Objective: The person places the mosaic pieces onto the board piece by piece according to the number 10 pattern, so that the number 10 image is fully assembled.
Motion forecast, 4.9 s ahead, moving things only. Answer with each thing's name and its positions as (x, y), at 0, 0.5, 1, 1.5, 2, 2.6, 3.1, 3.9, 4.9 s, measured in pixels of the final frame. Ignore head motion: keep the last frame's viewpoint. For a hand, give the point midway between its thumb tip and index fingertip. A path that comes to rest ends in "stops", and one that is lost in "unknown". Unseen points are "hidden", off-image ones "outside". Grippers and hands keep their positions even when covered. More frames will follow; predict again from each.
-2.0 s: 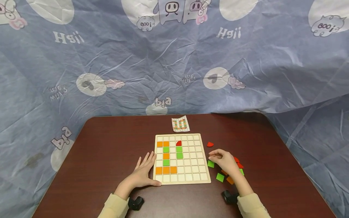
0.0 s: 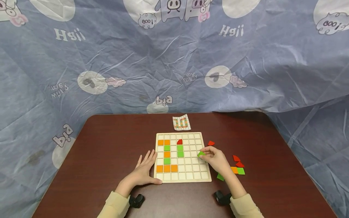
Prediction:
green square tile: (201, 154) (186, 157) (181, 160) stops
right hand: (206, 155) (192, 157) (186, 159) (186, 160) (186, 161) (191, 157) (210, 152) (242, 156) (240, 159)

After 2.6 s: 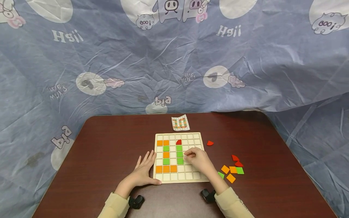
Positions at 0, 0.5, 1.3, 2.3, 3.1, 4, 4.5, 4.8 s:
red quarter-circle tile: (235, 158) (235, 158) (235, 158) (235, 157) (220, 155) (186, 162) (181, 166) (181, 167)
right hand: (190, 157) (209, 151) (240, 155) (239, 159) (223, 156) (192, 163) (185, 168) (185, 168)

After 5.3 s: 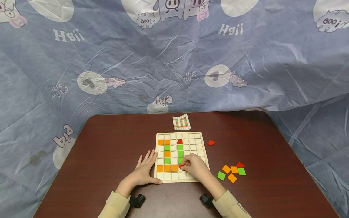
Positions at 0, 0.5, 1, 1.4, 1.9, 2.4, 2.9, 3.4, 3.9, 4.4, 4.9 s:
orange square tile: (226, 169) (226, 169) (226, 169) (226, 169) (226, 169) (226, 168) (225, 166) (214, 160) (202, 158) (192, 162) (189, 166)
right hand: (187, 169) (189, 164) (205, 156) (223, 158) (229, 166) (231, 169) (228, 168) (219, 161) (206, 160) (196, 163) (193, 167)

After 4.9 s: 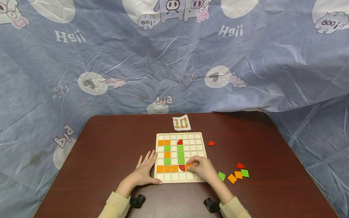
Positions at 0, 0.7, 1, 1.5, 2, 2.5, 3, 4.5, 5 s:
red quarter-circle tile: (240, 166) (240, 166) (240, 166) (240, 166) (240, 165) (240, 165) (240, 164) (198, 164) (196, 167)
right hand: (193, 168) (193, 168) (194, 165) (212, 158) (235, 157) (243, 163) (245, 165) (205, 165) (201, 167)

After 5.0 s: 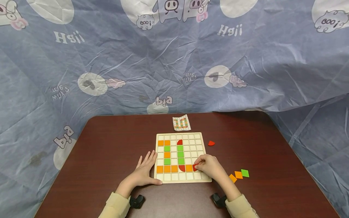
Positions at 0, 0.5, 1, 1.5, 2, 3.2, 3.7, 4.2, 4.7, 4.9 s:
green square tile: (221, 177) (221, 177) (221, 177) (221, 177) (221, 177) (215, 164) (201, 159) (195, 159) stops
right hand: (201, 168) (201, 167) (202, 166) (214, 164) (222, 175) (218, 167) (206, 158) (201, 159) stops

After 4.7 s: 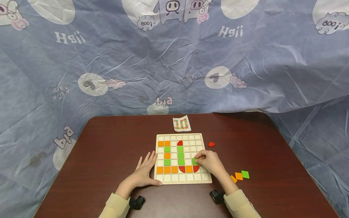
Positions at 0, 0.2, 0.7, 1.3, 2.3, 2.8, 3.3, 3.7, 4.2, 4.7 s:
orange square tile: (234, 179) (234, 179) (234, 179) (234, 179) (234, 179) (231, 178) (230, 178) (230, 177) (217, 164) (202, 155)
right hand: (201, 161) (201, 162) (200, 162) (202, 160) (224, 170) (231, 179) (232, 180) (233, 180) (221, 166) (208, 154)

